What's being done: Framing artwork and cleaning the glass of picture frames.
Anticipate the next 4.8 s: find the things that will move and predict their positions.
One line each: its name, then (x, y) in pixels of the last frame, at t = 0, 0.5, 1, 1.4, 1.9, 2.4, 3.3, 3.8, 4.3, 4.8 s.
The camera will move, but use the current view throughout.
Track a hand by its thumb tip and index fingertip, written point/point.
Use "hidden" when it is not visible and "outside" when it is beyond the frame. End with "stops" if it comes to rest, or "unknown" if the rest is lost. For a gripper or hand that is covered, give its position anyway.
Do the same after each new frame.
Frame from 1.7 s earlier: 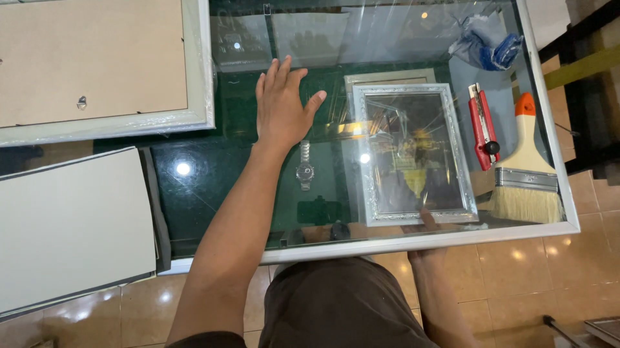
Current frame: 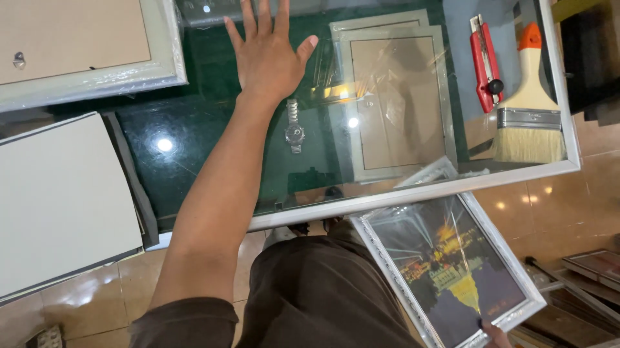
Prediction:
silver picture frame: hidden hidden (583, 213) (454, 55) (346, 110) (346, 104) stops
red utility knife: (485, 65) (485, 65) (485, 65) (485, 65) (485, 65) (485, 65) (423, 20) (226, 42) (218, 85) (252, 190)
printed paper insert: hidden hidden (584, 217) (452, 62) hidden hidden hidden hidden hidden hidden
left hand: (311, 40)/outside (310, 35)/outside (329, 36)/(301, 3) (283, 77)/(281, 54) (212, 131)/(232, 89) (212, 113)/(235, 70) (288, 205)/(230, 149) stops

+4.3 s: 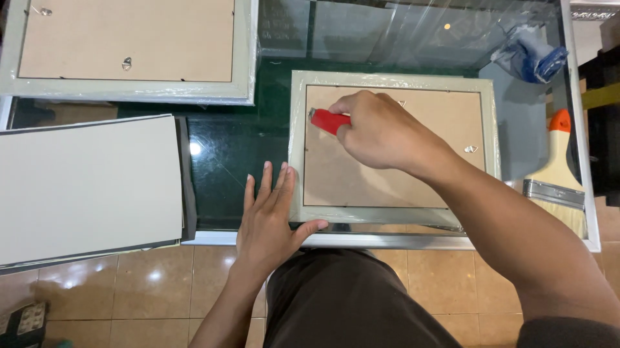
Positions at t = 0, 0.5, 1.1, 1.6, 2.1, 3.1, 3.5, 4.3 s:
red utility knife: (331, 122) (339, 208) (344, 85) (390, 76) (524, 85) (536, 111) (544, 140) (512, 190)
right hand: (346, 131)/(337, 116) (352, 212)/(333, 192) (365, 89)/(335, 79) (397, 82)/(368, 78) (510, 100)/(481, 85) (523, 125)/(511, 105) (529, 154)/(510, 136) (497, 212)/(479, 186)

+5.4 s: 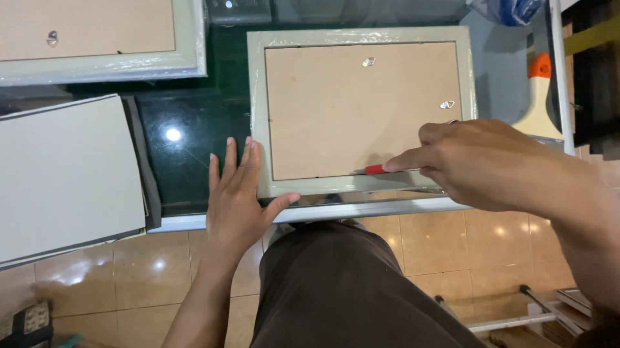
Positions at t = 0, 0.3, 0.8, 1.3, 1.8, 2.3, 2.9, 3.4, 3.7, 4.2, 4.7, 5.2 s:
red utility knife: (380, 169) (463, 164) (476, 117) (290, 40) (450, 34) (499, 52) (520, 168) (287, 55) (279, 79) (404, 161) (516, 56) (501, 55)
left hand: (299, 199)/(253, 143) (298, 201)/(253, 144) (298, 202)/(253, 146) (299, 201)/(251, 145) (299, 204)/(252, 149) (300, 202)/(253, 146) (299, 201)/(251, 144) (301, 200)/(252, 144) (300, 201)/(252, 143) (299, 197)/(253, 142) (295, 184)/(251, 124) (294, 51)/(290, 41)
right hand: (418, 173)/(391, 167) (498, 172)/(471, 165) (493, 136)/(472, 118) (339, 36)/(291, 40) (473, 42)/(446, 35) (509, 72)/(495, 47) (526, 177)/(511, 155) (314, 58)/(300, 44) (303, 90)/(298, 81) (429, 170)/(402, 159) (516, 96)/(513, 67) (419, 49)/(423, 39)

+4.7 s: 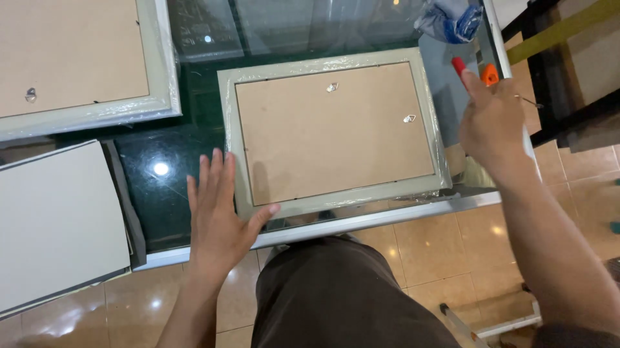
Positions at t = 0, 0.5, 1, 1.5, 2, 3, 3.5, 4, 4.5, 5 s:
brown backing board: (332, 132) (332, 132) (332, 132) (332, 132) (332, 132) (332, 132) (329, 129) (340, 125) (350, 18) outside
red utility knife: (462, 72) (445, 62) stops
left hand: (276, 208)/(229, 155) (264, 84)/(260, 76) (268, 82)/(262, 79) (244, 136)/(236, 129) (244, 145)/(232, 138) (246, 148)/(237, 142) (245, 145)/(232, 137) (246, 148)/(231, 142) (210, 44)/(201, 35) (225, 18)/outside
right hand: (475, 105)/(467, 80) (380, 71)/(383, 62) (382, 73)/(382, 68) (414, 112)/(422, 108) (416, 120)/(420, 114) (423, 119)/(430, 111) (408, 117)/(415, 119) (425, 110)/(426, 85) (486, 14)/(498, 5) outside

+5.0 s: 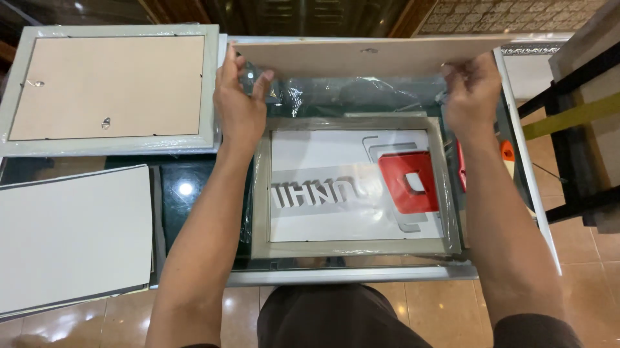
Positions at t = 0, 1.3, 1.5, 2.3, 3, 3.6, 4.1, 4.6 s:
brown backing board: (366, 57) (370, 43) (345, 60) (342, 98) stops
printed paper insert: (354, 186) (354, 186) (354, 186) (354, 186) (353, 180) (589, 190) (431, 334) hidden
clear plastic film sheet: hidden (368, 166) (373, 161) (346, 101) stops
left hand: (271, 77)/(247, 60) (334, 185)/(349, 175) (330, 195)/(353, 188) (298, 102)/(285, 53) (299, 197)/(270, 149) (296, 203)/(254, 151) (295, 240)/(252, 189) (291, 233)/(249, 185)
right hand: (449, 67)/(451, 58) (449, 47)/(446, 40) (415, 60)/(410, 59) (444, 69)/(460, 48) (433, 160)/(431, 155) (556, 311)/(552, 314) outside (399, 264)/(393, 262)

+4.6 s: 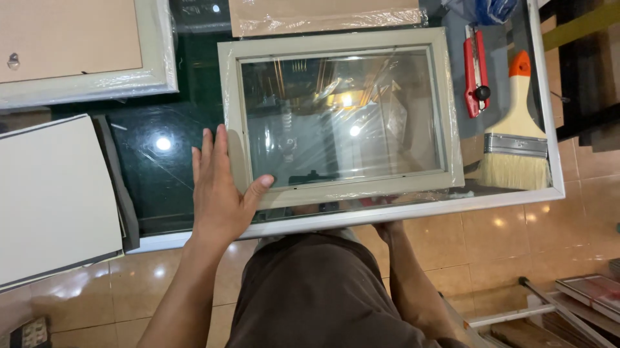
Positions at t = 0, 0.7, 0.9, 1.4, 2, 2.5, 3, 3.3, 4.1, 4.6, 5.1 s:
wide paintbrush with orange tip: (517, 126) (517, 126) (518, 127) (454, 22) (398, 49) (260, 130) (312, 136) (344, 102) (335, 86) (475, 36) (457, 28)
left hand: (273, 179)/(218, 128) (291, 210)/(225, 144) (289, 209)/(222, 144) (293, 208)/(226, 146) (295, 207)/(225, 146) (296, 207)/(231, 150) (294, 202)/(216, 146) (298, 207)/(232, 144) stops
right hand: (392, 207)/(386, 206) (511, 141)/(539, 123) (493, 147)/(536, 119) (434, 39)/(445, 14) (382, 54)/(383, 24) (256, 141)/(248, 113) (322, 154)/(309, 125) (342, 114)/(338, 80) (318, 97)/(312, 63) (444, 60)/(444, 32) (437, 40)/(434, 11)

